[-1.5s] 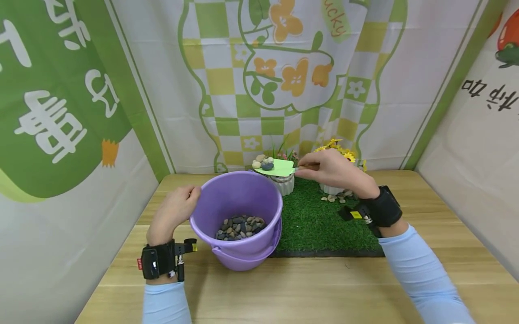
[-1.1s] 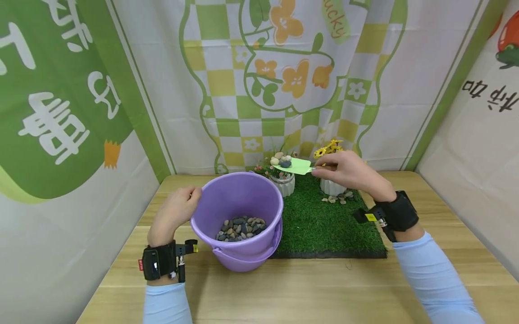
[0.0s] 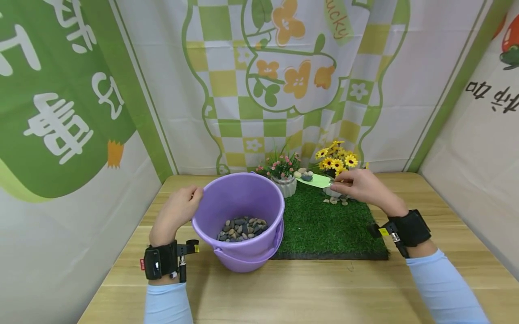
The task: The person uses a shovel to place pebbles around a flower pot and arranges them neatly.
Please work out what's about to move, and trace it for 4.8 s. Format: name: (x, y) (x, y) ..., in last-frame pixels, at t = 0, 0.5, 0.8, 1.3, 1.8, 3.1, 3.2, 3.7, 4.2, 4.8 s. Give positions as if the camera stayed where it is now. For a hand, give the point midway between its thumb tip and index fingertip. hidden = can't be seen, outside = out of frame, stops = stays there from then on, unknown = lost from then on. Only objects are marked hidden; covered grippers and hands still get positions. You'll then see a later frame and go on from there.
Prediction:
green garden shovel with wooden handle: (319, 181) (323, 184) (326, 187) (330, 189) (331, 193) (329, 203) (330, 202) (331, 192) (329, 187) (317, 171)
scoop of tan and dark pebbles: (303, 175) (309, 179) (312, 181) (316, 185) (318, 189) stops
right hand: (323, 187) (326, 189) (329, 192) (333, 196) (333, 200) (333, 208) (333, 207) (335, 196) (336, 188) (329, 171)

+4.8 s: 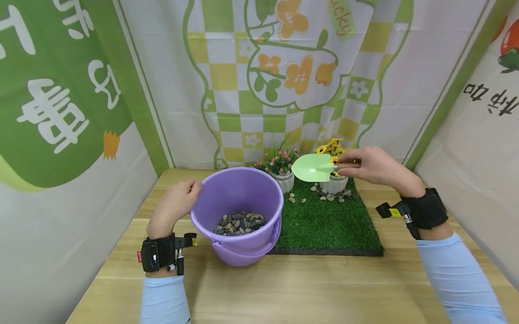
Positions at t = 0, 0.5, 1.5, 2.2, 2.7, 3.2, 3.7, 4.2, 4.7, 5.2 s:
green garden shovel with wooden handle: (317, 167) (311, 161) (280, 162) (263, 170) (249, 180) (247, 196) (249, 199) (248, 206) (252, 210) (251, 212)
right hand: (329, 168) (324, 161) (292, 161) (272, 170) (261, 172) (255, 188) (252, 190) (252, 196) stops

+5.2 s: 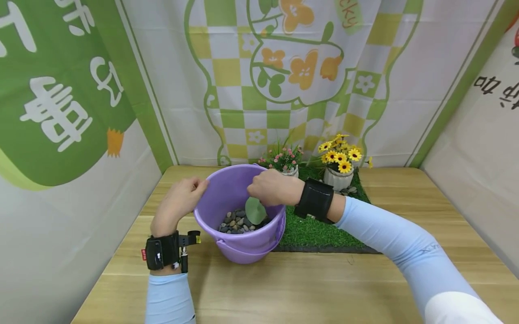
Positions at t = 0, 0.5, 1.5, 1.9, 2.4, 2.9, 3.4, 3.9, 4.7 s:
green garden shovel with wooden handle: (255, 210) (252, 213) (247, 220) (246, 224) (245, 224) (245, 227) (238, 223) (237, 222) (235, 218)
right hand: (257, 194) (255, 200) (255, 215) (254, 221) (252, 224) (251, 225) (242, 222) (241, 219) (241, 216)

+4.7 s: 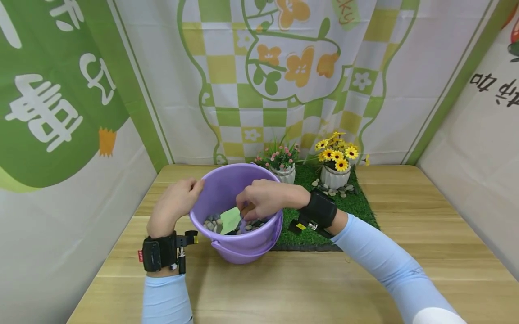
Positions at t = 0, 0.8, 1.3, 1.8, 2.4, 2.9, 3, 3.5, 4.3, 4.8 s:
green garden shovel with wooden handle: (231, 219) (228, 212) (228, 206) (230, 202) (242, 184) (246, 179) (247, 179) (251, 174) (265, 167) (273, 167)
scoop of pale pebbles: (212, 225) (210, 215) (210, 207) (212, 203) (224, 184) (227, 179) (228, 178) (232, 173) (246, 166) (256, 164)
right hand: (237, 217) (238, 211) (239, 206) (243, 201) (255, 186) (258, 181) (258, 181) (262, 177) (276, 172) (283, 171)

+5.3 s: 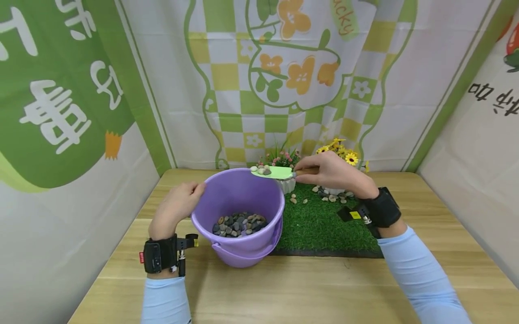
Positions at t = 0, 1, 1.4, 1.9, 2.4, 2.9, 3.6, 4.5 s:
green garden shovel with wooden handle: (278, 173) (298, 169) (307, 167) (314, 170) (316, 174) (318, 177) (317, 184) (313, 191)
scoop of pale pebbles: (261, 169) (281, 166) (290, 164) (298, 166) (301, 168) (303, 173) (303, 181) (301, 189)
right hand: (288, 176) (305, 174) (314, 173) (321, 174) (323, 179) (323, 183) (321, 188) (317, 196)

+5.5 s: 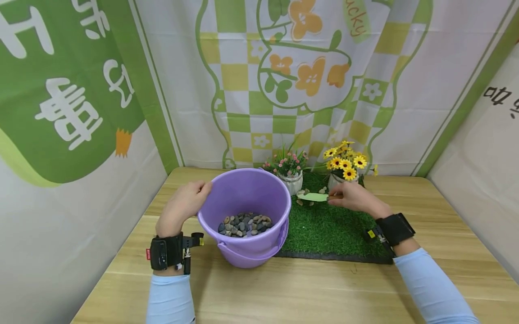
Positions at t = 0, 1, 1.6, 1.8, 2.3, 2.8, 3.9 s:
green garden shovel with wooden handle: (315, 197) (315, 198) (315, 195) (313, 194) (314, 188) (311, 172) (286, 171)
right hand: (320, 201) (319, 199) (322, 198) (324, 196) (325, 189) (322, 177) (301, 174)

